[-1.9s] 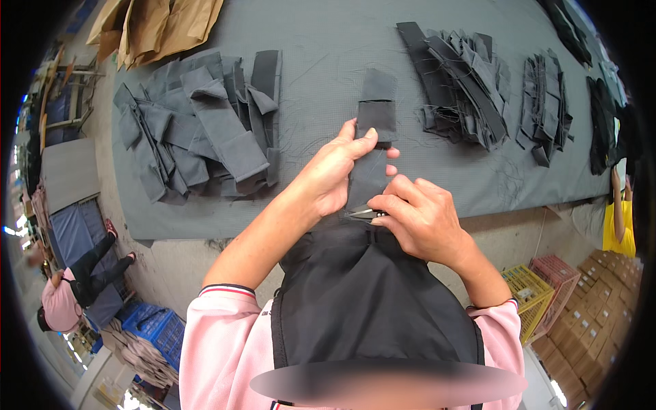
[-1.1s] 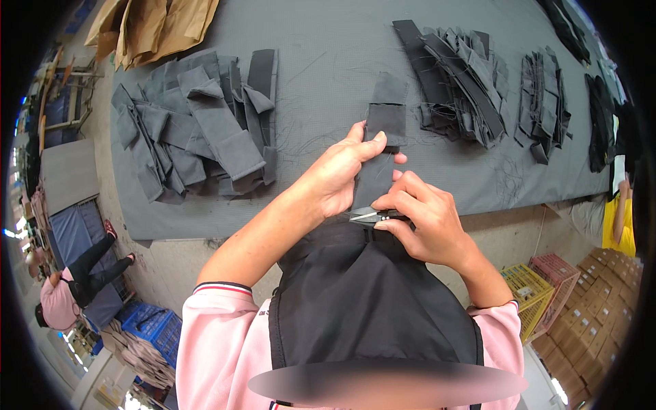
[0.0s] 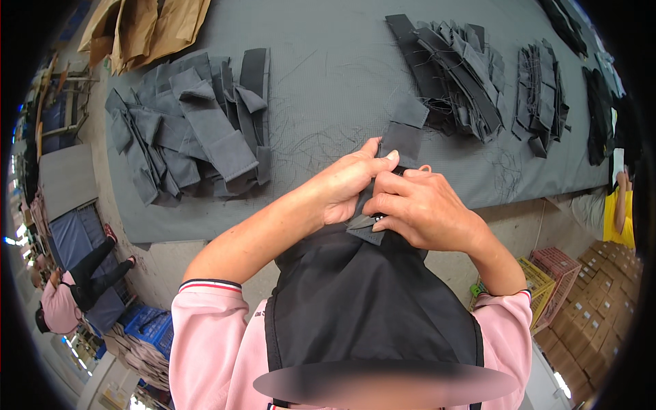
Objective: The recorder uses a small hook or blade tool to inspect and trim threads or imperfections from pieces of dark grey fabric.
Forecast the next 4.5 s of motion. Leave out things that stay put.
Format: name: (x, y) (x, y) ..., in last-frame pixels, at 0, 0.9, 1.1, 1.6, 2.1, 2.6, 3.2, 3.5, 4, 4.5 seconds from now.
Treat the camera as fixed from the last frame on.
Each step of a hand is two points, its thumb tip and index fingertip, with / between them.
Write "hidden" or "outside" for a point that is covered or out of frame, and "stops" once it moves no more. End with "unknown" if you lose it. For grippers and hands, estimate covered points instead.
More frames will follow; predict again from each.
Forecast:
black thread snips with orange cord: (375, 219) (371, 251) (408, 197) (399, 198) (396, 208) (403, 206) (394, 209) (402, 209) (395, 213) (403, 204)
dark grey sewn fabric strip: (390, 166) (355, 135) (352, 137) (354, 141) (352, 140) (355, 144) (358, 149) (358, 149) (358, 147) (365, 140)
left hand: (395, 153)/(376, 148) (356, 106)/(360, 101) (353, 108)/(356, 103) (351, 113)/(357, 114) (348, 117)/(357, 112) (353, 120)/(358, 118) (356, 125)/(362, 120) (356, 125)/(362, 120) (354, 123)/(361, 120) (367, 132)/(360, 108)
right hand: (381, 227)/(378, 212) (373, 235)/(368, 228) (392, 211)/(404, 186) (392, 201)/(401, 184) (390, 211)/(398, 195) (398, 211)/(406, 197) (391, 215)/(400, 200) (396, 214)/(406, 201) (389, 217)/(401, 202) (378, 201)/(387, 203)

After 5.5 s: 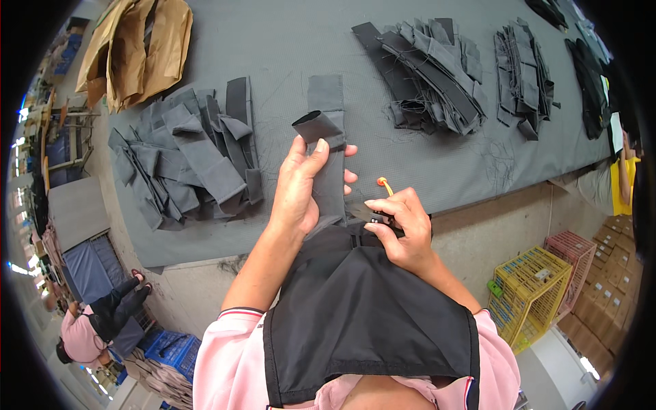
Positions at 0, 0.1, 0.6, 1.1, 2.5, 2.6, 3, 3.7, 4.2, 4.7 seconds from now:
black thread snips with orange cord: (373, 216) (373, 213) (379, 215) (372, 215) (350, 222) (350, 221) (353, 224) (379, 186) (380, 129) (390, 202)
dark grey sewn fabric strip: (329, 157) (333, 159) (333, 158) (337, 163) (340, 164) (336, 163) (331, 165) (352, 191) (348, 177) (327, 204)
left hand: (322, 139)/(329, 131) (326, 141)/(333, 133) (327, 140)/(333, 135) (330, 143)/(340, 138) (333, 166)/(334, 141) (330, 166)/(334, 141) (320, 162)/(332, 147) (346, 229)/(343, 160) (357, 204)/(343, 184) (340, 195)/(334, 176)
right hand: (369, 222)/(372, 202) (368, 220)/(373, 200) (375, 217)/(379, 199) (370, 220)/(375, 203) (356, 229)/(358, 214) (357, 228)/(359, 217) (357, 231)/(361, 219) (370, 178)/(366, 158) (355, 131)/(358, 138) (376, 204)/(386, 182)

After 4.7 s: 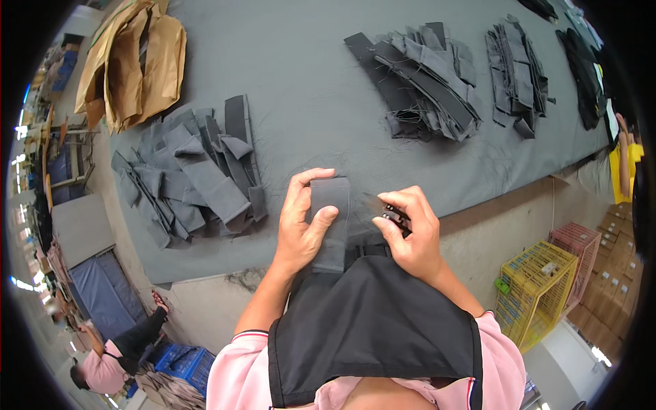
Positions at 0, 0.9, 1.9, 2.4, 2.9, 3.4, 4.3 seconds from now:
black thread snips with orange cord: (392, 213) (373, 201) (375, 216) (381, 190) (364, 168) (360, 162) (344, 163)
dark grey sewn fabric strip: (330, 218) (339, 219) (342, 183) (340, 181) (324, 169) (330, 162) (325, 166)
left hand: (343, 210)/(335, 190) (349, 212)/(338, 200) (324, 144)/(332, 157) (323, 173)/(309, 149) (325, 164)/(321, 172) (315, 155)/(318, 174) (329, 168)/(317, 179)
right hand: (377, 215)/(386, 194) (368, 204)/(369, 189) (367, 229)/(355, 207) (360, 188)/(370, 190) (356, 171)/(361, 148) (361, 170)/(361, 146) (345, 169)/(342, 149)

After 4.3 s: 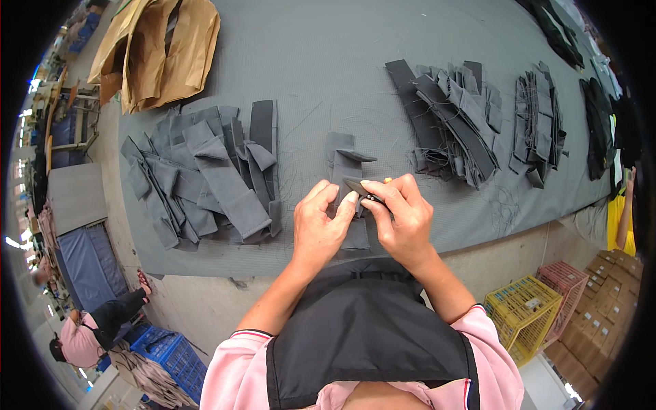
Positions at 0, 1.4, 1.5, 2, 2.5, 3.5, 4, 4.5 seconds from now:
black thread snips with orange cord: (369, 195) (390, 220) (395, 222) (400, 225) (386, 221) (386, 230) stops
dark grey sewn fabric strip: (348, 193) (351, 204) (352, 205) (354, 207) (353, 207) (349, 210) (349, 211) (348, 216)
left hand: (352, 195)/(338, 204) (341, 180)/(331, 205) (341, 181)/(330, 207) (342, 179)/(338, 207) (340, 178)/(337, 204) (328, 184)/(329, 200) (329, 185)/(341, 190) (331, 188)/(329, 205)
right hand: (368, 200)/(370, 182) (380, 222)/(389, 206) (383, 224)/(390, 211) (386, 226)/(391, 213) (381, 227)/(382, 217) (376, 237)/(380, 220) stops

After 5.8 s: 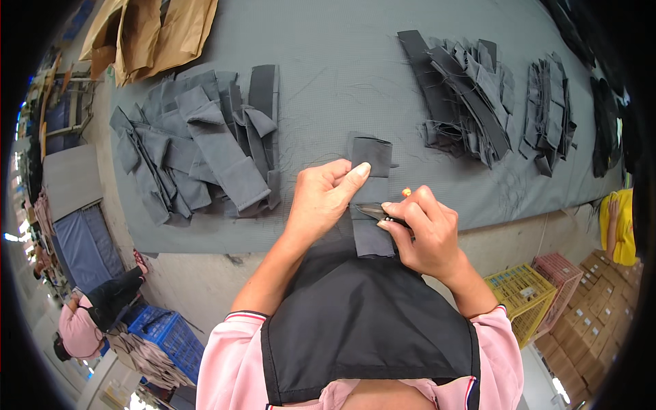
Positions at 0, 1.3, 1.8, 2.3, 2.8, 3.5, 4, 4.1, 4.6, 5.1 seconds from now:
black thread snips with orange cord: (383, 214) (389, 163) (405, 193) (400, 192) (397, 192) (401, 190) (398, 190) (406, 192) stops
dark grey sewn fabric strip: (371, 195) (371, 189) (360, 176) (362, 178) (367, 181) (368, 180) (370, 181) stops
left hand: (365, 164)/(336, 193) (370, 204)/(365, 192) (355, 184)/(349, 177) (360, 188)/(354, 183) (364, 192)/(358, 188) (364, 190)/(360, 188) (368, 191)/(363, 187) stops
right hand: (384, 220)/(391, 208) (380, 168)/(383, 184) (401, 199)/(413, 175) (395, 200)/(402, 177) (393, 201)/(403, 177) (395, 197)/(403, 175) (398, 203)/(405, 181) (404, 204)/(413, 181) (406, 207)/(406, 183) (399, 204)/(401, 183)

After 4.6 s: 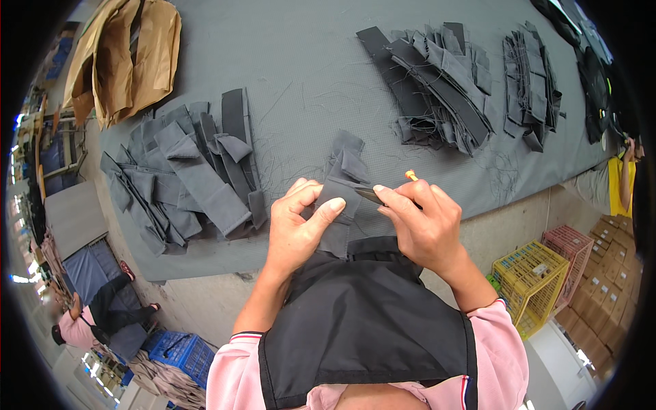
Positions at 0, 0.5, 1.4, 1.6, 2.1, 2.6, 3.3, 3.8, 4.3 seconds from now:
black thread snips with orange cord: (377, 198) (382, 197) (396, 223) (489, 169) (483, 99) (410, 178) (397, 201) (358, 160) (362, 165)
dark grey sewn fabric strip: (340, 192) (343, 195) (300, 177) (135, 171) (143, 173) stops
dark grey fabric strip with frayed edges: (443, 87) (443, 87) (443, 87) (443, 87) (438, 97) (356, 150) (311, 160) (335, 174) (341, 171)
dark grey sewn fabric strip: hidden hidden hidden hidden (439, 78) (376, 119) stops
left hand: (344, 202)/(339, 195) (346, 202)/(344, 196) (263, 167)/(270, 167) (117, 243)/(132, 209) (226, 189)/(222, 161) (354, 153)/(360, 135) (333, 168)/(329, 141) (361, 207)/(328, 146) (330, 181)/(329, 160)
right hand: (387, 209)/(379, 187) (379, 207)/(376, 187) (373, 215)/(373, 188) (471, 160)/(474, 130) (470, 102)/(482, 94) (382, 181)/(379, 166) (376, 208)/(358, 194) (334, 180)/(339, 144) (359, 171)/(354, 131)

